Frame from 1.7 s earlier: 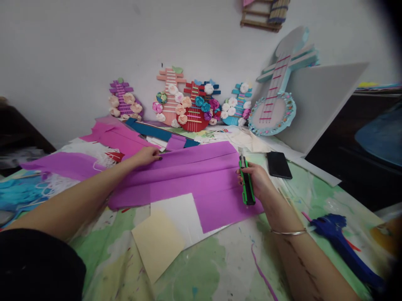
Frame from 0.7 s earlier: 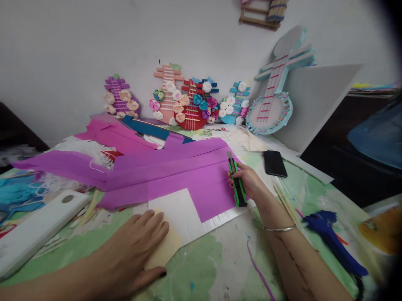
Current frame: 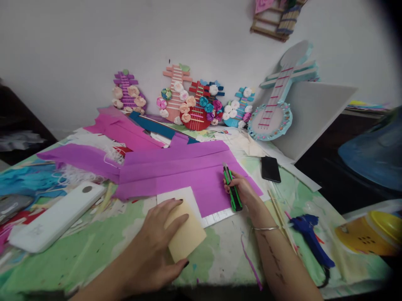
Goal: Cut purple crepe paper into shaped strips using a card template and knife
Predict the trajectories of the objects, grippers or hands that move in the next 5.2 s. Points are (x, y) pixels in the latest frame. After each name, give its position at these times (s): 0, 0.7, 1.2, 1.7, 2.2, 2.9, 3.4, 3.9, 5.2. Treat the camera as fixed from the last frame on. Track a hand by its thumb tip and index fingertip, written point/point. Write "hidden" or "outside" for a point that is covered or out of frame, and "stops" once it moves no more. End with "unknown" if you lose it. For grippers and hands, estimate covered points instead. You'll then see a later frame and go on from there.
green and black utility knife: (232, 189) (231, 191) (231, 192) (227, 199) (229, 194) (224, 194) stops
pale yellow card template: (183, 231) (211, 209) (212, 208) (211, 208) (211, 199) (209, 203) stops
left hand: (179, 251)/(189, 217) (210, 229)/(214, 207) (210, 226)/(214, 204) (211, 227)/(213, 206) (206, 243)/(204, 217) (201, 241)/(200, 219) (203, 241)/(200, 212) stops
right hand: (231, 187)/(226, 173) (230, 190)/(222, 176) (229, 191)/(222, 177) (216, 202)/(218, 199) (218, 195)/(223, 197) (215, 199)/(221, 199) stops

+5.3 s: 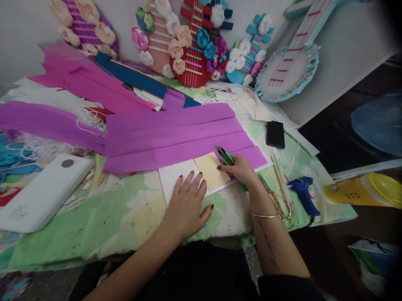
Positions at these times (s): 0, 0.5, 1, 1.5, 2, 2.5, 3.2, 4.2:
left hand: (211, 204)/(206, 183) (213, 201)/(205, 182) (212, 183)/(205, 166) (212, 184)/(205, 165) (212, 184)/(205, 166) (213, 185)/(206, 167) (213, 187)/(208, 169) (214, 187)/(209, 168)

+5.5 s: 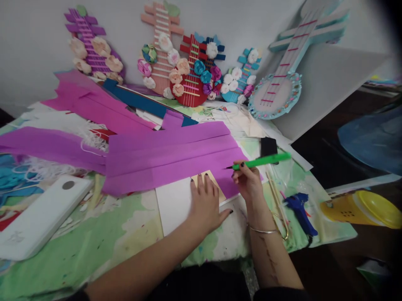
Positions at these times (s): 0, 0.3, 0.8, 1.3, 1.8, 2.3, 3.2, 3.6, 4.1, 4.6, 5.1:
green and black utility knife: (261, 161) (242, 177) (240, 183) (239, 183) (239, 184) (238, 183) (238, 184) (238, 185) (238, 186) stops
right hand: (239, 163)/(235, 162) (224, 166)/(220, 160) (218, 172)/(217, 168) (217, 173)/(216, 170) (217, 174)/(216, 169) (217, 174)/(216, 169) (216, 175)/(215, 171) (217, 175)/(215, 171) (217, 176)/(216, 172) stops

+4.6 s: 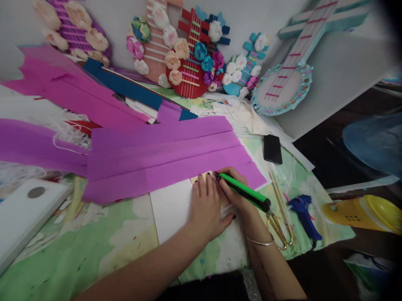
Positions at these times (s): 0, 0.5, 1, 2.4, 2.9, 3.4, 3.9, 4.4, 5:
green and black utility knife: (243, 191) (244, 192) (245, 193) (247, 200) (248, 202) (250, 205) (253, 209) (255, 213) (255, 215)
right hand: (220, 179)/(219, 175) (221, 181)/(219, 176) (222, 183)/(220, 178) (225, 188)/(222, 182) (226, 190)/(224, 185) (227, 193)/(224, 187) (229, 196)/(226, 190) (231, 198)/(228, 192) (232, 201)/(228, 194)

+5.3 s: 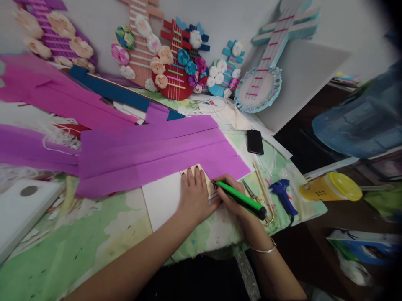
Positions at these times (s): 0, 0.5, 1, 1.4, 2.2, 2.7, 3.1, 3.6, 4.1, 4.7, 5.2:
green and black utility knife: (240, 198) (243, 202) (246, 208) (247, 210) (249, 214) (254, 214) (246, 215) (240, 219) stops
right hand: (220, 189)/(216, 183) (222, 192)/(218, 186) (224, 195)/(220, 188) (224, 197)/(221, 190) (226, 200)/(222, 192) (229, 194)/(230, 184) (225, 195)/(225, 184) (222, 196)/(219, 188) stops

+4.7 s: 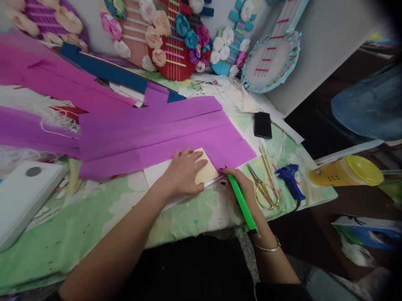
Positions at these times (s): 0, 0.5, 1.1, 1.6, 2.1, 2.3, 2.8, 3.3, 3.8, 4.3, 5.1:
pale yellow card template: (202, 168) (201, 167) (202, 168) (207, 164) (198, 166) (193, 167) (199, 166) (200, 167) stops
left hand: (202, 184)/(208, 164) (203, 170)/(197, 146) (192, 166)/(192, 149) (198, 158)/(192, 144) unknown
right hand: (223, 180)/(221, 172) (224, 180)/(220, 172) (225, 179)/(221, 172) (228, 179)/(225, 170) (230, 177)/(226, 169) (230, 177)/(227, 169) (232, 176)/(227, 168) (231, 176)/(226, 168) (224, 179)/(220, 173) stops

